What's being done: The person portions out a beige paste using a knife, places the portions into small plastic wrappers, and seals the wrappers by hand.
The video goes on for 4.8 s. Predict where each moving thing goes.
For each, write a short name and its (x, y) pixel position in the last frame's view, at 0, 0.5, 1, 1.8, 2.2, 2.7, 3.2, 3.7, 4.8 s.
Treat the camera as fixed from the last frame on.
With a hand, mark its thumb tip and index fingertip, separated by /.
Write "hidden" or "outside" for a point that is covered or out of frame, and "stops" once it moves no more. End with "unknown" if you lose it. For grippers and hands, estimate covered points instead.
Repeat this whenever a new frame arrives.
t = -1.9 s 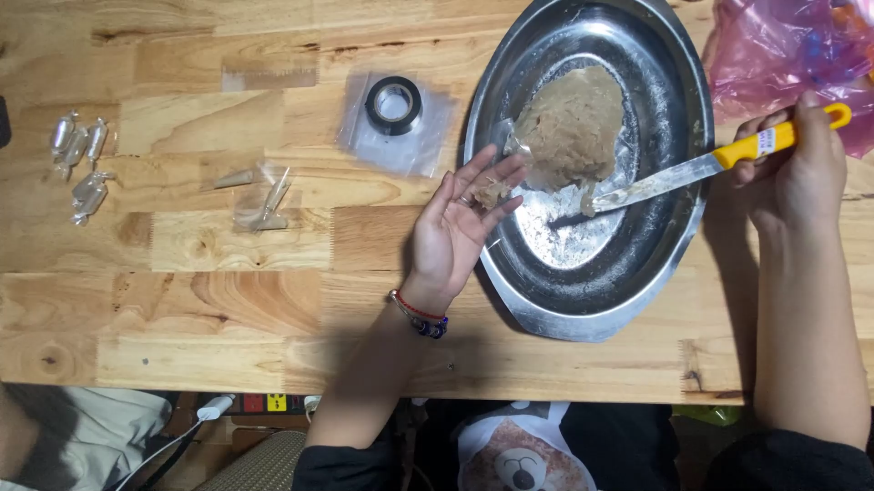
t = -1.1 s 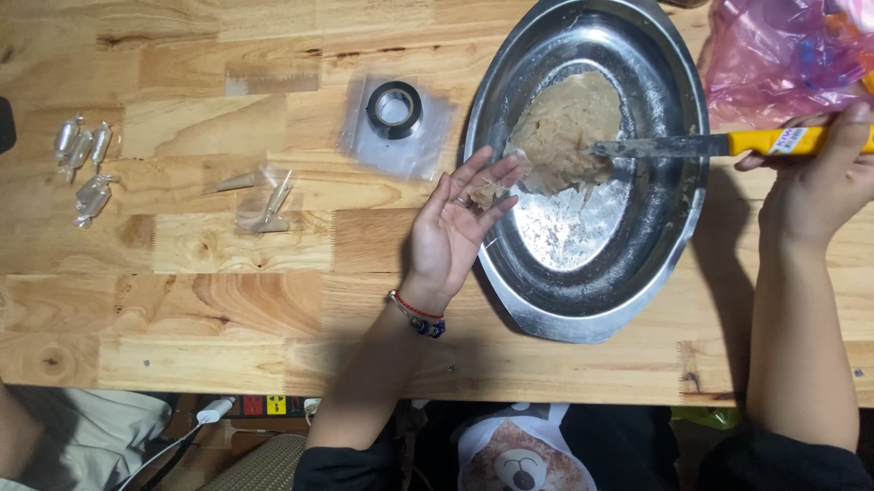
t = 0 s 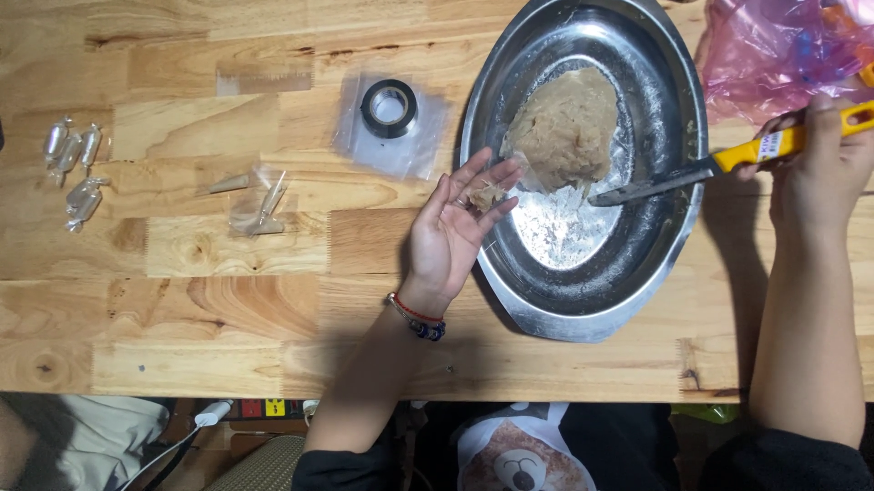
yellow-handled knife: (721, 162) (713, 158) (753, 185) (724, 163) (704, 160) (727, 160) (679, 210) (676, 235) (673, 198)
clear wrapper with beige paste portion: (483, 195) (485, 194) (506, 199) (501, 195) (501, 194) (499, 194) (509, 202) (511, 214) (515, 205)
left hand: (447, 175)/(490, 153) (447, 174)/(490, 152) (464, 178)/(517, 162) (453, 175)/(505, 154) (453, 173)/(505, 153) (452, 172)/(501, 151) (471, 178)/(521, 161) (469, 177)/(526, 164) (466, 177)/(518, 158)
right hand: (820, 96)/(796, 126) (808, 99)/(778, 131) (873, 126)/(832, 140) (820, 108)/(825, 122) (787, 105)/(803, 124) (833, 100)/(805, 122) (743, 249)/(743, 227) (738, 279)/(728, 275) (768, 160)/(758, 166)

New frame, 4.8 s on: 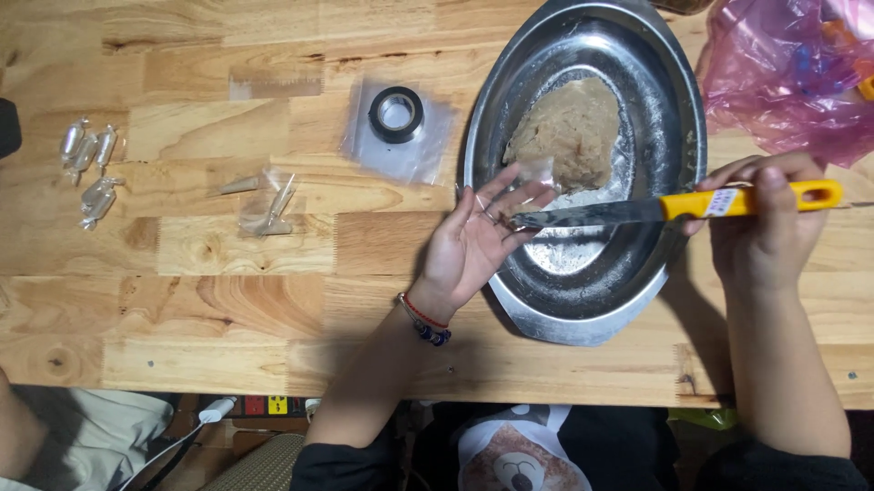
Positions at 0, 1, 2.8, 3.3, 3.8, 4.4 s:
yellow-handled knife: (669, 207) (737, 143) (725, 147) stops
clear wrapper with beige paste portion: (518, 211) (493, 188) (475, 176) (466, 175) (526, 188) (549, 236)
left hand: (470, 184)/(521, 166) (453, 171)/(490, 145) (429, 159)/(464, 129) (422, 163)/(458, 131) (489, 166)/(537, 150) (513, 201)/(566, 191)
right hand: (762, 172)/(753, 177) (828, 103)/(824, 119) unknown

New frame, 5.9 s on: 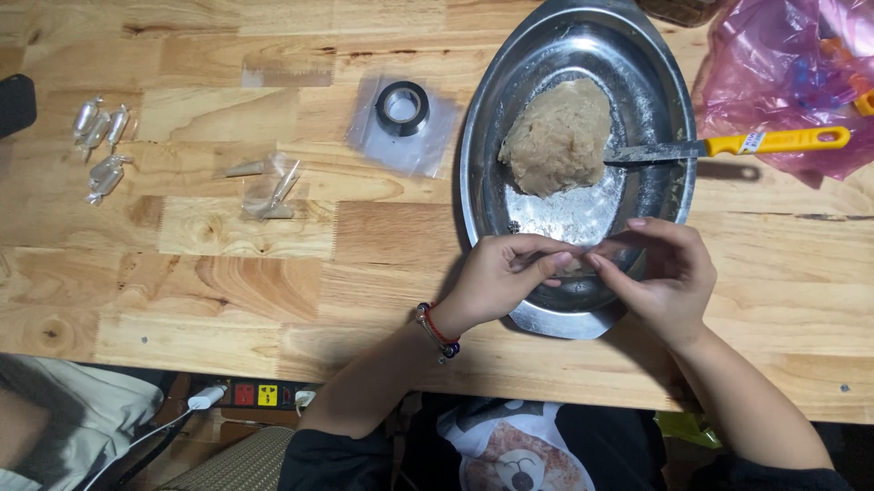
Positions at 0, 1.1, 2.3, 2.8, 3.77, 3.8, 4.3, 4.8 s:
left hand: (569, 260)/(578, 249) (569, 267)/(578, 261) (569, 263)/(574, 276) (570, 266)/(575, 263) (584, 276)/(589, 273) (584, 278)/(587, 274) (578, 272)/(578, 277) (578, 277)/(574, 272)
right hand: (593, 260)/(633, 223) (592, 275)/(618, 259) (597, 266)/(599, 288) (590, 262)/(594, 287) (582, 279)/(603, 301) (582, 279)/(604, 301) (579, 284)/(600, 297) (596, 269)/(597, 283)

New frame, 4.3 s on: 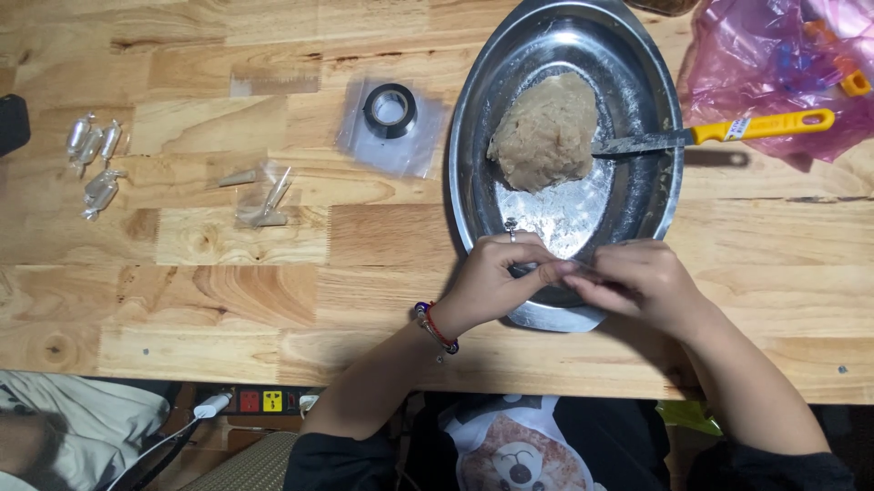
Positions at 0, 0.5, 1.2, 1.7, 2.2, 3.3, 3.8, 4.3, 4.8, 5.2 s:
clear wrapper with beige paste portion: (571, 271) (576, 269) (579, 274) (577, 274) (572, 265) (279, 192) stops
wrapped candy with twisted ends: (102, 198) (102, 198) (102, 198) (102, 198) (102, 198) (102, 198) (102, 198) (93, 187) (168, 156) (490, 251)
left hand: (567, 264)/(568, 270) (567, 269)/(563, 265) (565, 272)/(571, 269) (569, 279)/(570, 270) (552, 249)/(581, 250) (386, 134)/(345, 115) (371, 127)/(369, 130) (83, 193)/(79, 166) (172, 177)/(173, 167) (476, 267)/(483, 247)
right hand: (569, 277)/(591, 288) (585, 261)/(587, 274) (589, 263)/(591, 276) (587, 260)/(589, 278) (596, 252)/(595, 270) (745, 217)/(671, 220) (745, 229)/(678, 230) (765, 221)/(694, 226) (763, 210)/(705, 219) (608, 280)/(610, 236)

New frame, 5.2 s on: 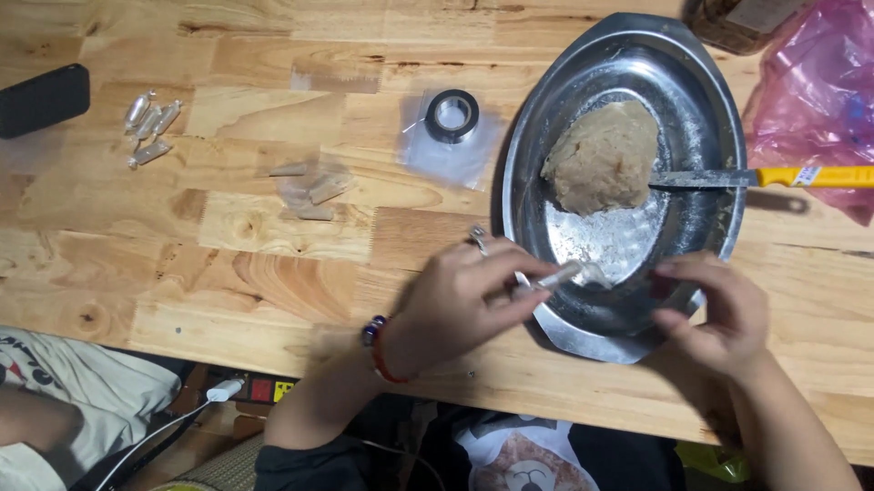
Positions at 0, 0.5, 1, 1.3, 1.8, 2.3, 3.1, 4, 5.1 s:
wrapped candy with twisted ends: (557, 277) (600, 324) (593, 318) (591, 316) (587, 315) (588, 298) (135, 186) (171, 185) (171, 185)
left hand: (539, 291)/(545, 271) (595, 329)/(599, 314) (593, 324)/(595, 309) (590, 322)/(595, 306) (594, 325)/(596, 305) (578, 313)/(585, 284) (151, 193)/(138, 185) (437, 148)/(414, 113) (442, 100)/(416, 107)
right hand: (661, 317)/(666, 272) (595, 331)/(595, 312) (597, 336)/(602, 313) (603, 330)/(605, 312) (598, 334)/(603, 315) (615, 311)/(620, 292) (718, 259)/(718, 253) (743, 262)/(743, 257) (747, 258)/(746, 257)

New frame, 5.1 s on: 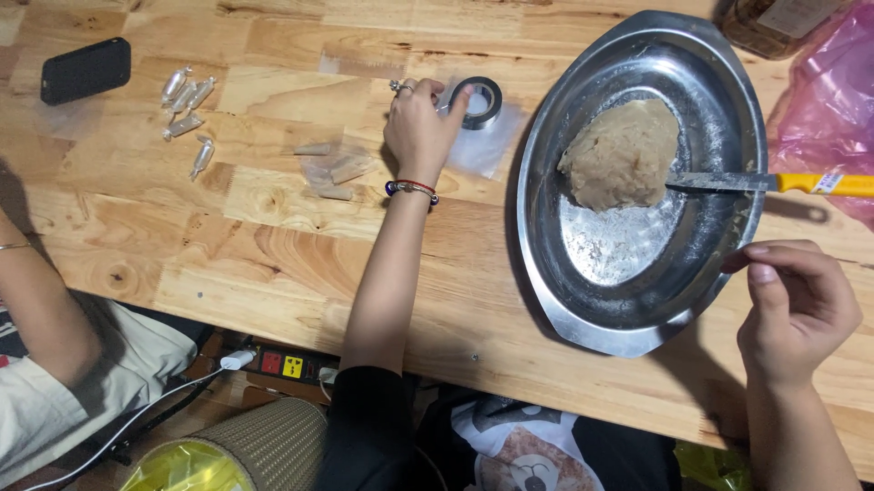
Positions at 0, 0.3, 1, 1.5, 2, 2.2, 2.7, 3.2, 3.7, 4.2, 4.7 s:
yellow-handled knife: (782, 183) (782, 183) (782, 183) (782, 183) (782, 183) (782, 183) (782, 183) (782, 183) (782, 183) (841, 204) (719, 226)
empty clear plastic wrapper: hidden (451, 127) (643, 306) (651, 294) (661, 293) (633, 303) (653, 288) (653, 283) (537, 194) (527, 191) (508, 185)
left hand: (468, 90)/(442, 96) (438, 94)/(442, 94) (636, 321)/(634, 299) (627, 277)/(640, 286) (620, 276)/(637, 285) (623, 403)/(636, 416) (624, 329)/(632, 336) (636, 314)/(651, 267) (534, 168)/(559, 161) (519, 158)/(546, 159) (511, 160)/(536, 161)
right hand: (762, 259)/(761, 259) (757, 261)/(754, 259) (651, 318)/(656, 309) (678, 284)/(673, 290) (726, 282)/(716, 283) (642, 308)/(615, 292) (737, 309)/(653, 274) (676, 296)/(680, 280) outside outside (785, 245)/(811, 236)

